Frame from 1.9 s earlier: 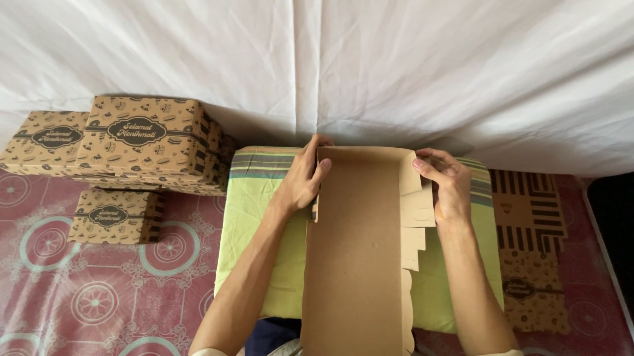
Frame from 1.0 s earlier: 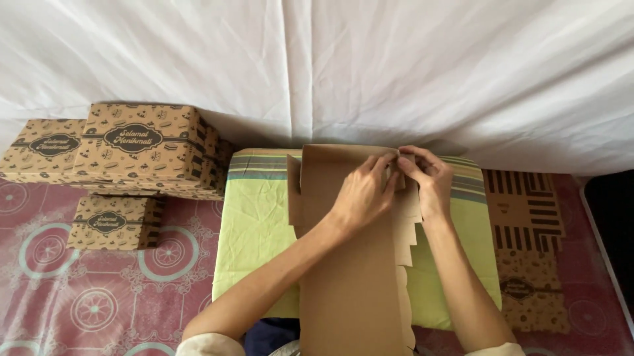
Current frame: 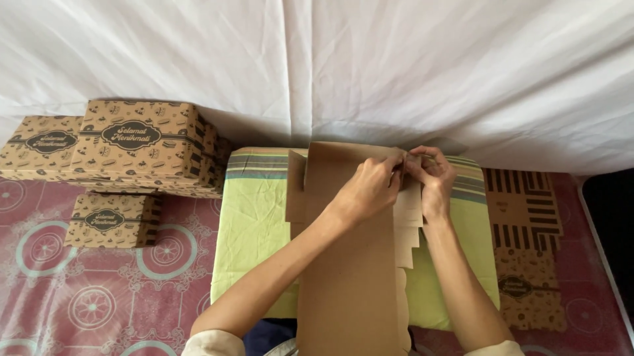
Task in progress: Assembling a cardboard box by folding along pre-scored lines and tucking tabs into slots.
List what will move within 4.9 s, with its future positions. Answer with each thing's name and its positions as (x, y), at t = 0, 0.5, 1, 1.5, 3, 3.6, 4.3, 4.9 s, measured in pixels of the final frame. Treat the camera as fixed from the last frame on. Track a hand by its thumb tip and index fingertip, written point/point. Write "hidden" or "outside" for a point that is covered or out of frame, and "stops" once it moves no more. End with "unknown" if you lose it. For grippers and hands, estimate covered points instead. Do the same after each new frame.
left hand: (394, 175)/(399, 166) (393, 176)/(397, 170) (397, 171)/(400, 163) (399, 169)/(397, 169) (403, 173)/(406, 159) (402, 172)/(402, 168) (405, 177)/(407, 167) (408, 179)/(410, 167)

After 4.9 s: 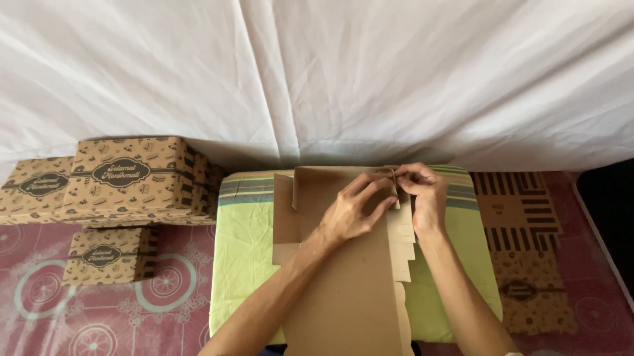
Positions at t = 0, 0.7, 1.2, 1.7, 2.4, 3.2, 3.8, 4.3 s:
left hand: (394, 196)/(395, 183) (388, 189)/(393, 176) (386, 184)/(387, 180) (387, 187)/(386, 177) stops
right hand: (396, 180)/(395, 172) (395, 179)/(397, 168) (393, 179)/(395, 167) (390, 180)/(391, 168) (393, 179)/(394, 167) (392, 181)/(393, 165) (399, 177)/(409, 155) (395, 178)/(401, 156)

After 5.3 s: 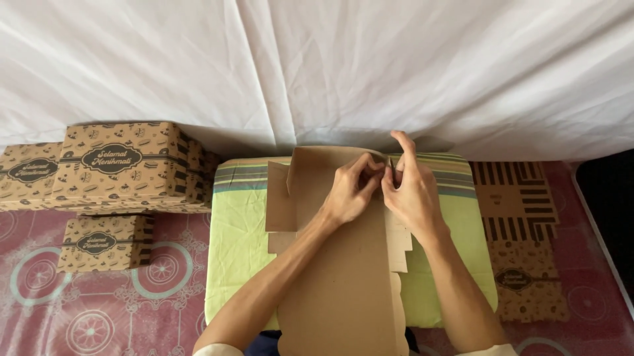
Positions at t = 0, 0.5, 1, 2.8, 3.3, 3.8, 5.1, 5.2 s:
unfolded brown cardboard box: (340, 251) (338, 251) (340, 252) (336, 245) (307, 231) (317, 237) (341, 245) (342, 245)
left hand: (381, 178)/(380, 174) (382, 174)/(378, 174) (380, 174)/(379, 174) (284, 148)/(292, 147) (246, 133)/(256, 126) (270, 143)/(276, 143) (263, 175)/(267, 158) (261, 175)/(269, 158)
right hand: (391, 173)/(394, 131) (391, 169)/(386, 140) (392, 166)/(384, 143) (365, 160)/(363, 145) unknown

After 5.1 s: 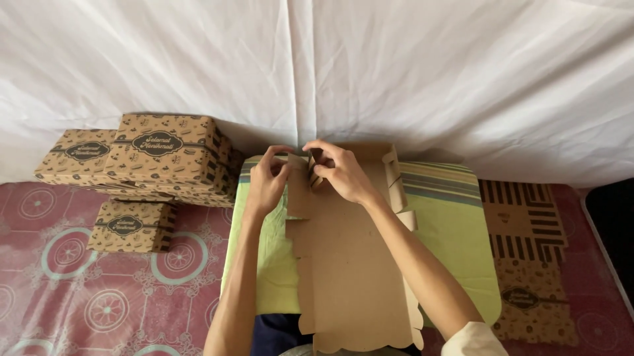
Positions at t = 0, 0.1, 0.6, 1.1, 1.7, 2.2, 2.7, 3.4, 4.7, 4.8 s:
left hand: (287, 168)/(292, 153) (286, 167)/(294, 153) (303, 161)/(299, 153) (307, 160)/(301, 154) (306, 160)/(301, 154) stops

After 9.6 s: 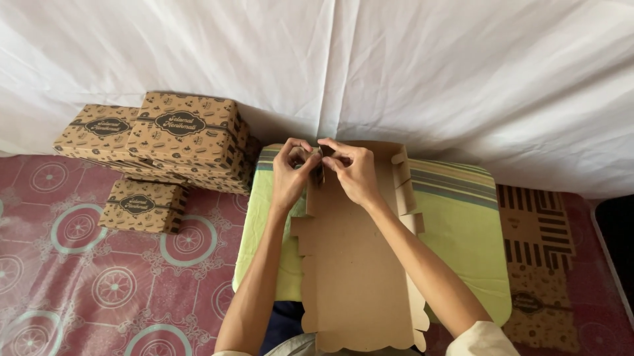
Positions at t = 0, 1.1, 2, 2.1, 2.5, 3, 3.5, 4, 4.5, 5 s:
right hand: (326, 161)/(319, 143) (322, 162)/(313, 142) (318, 176)/(321, 163) (315, 178)/(320, 163) (321, 181)/(315, 166) (319, 179)/(318, 163) (318, 177)/(319, 170) (323, 182)/(319, 171) (323, 181)/(318, 165) (322, 182)/(320, 165)

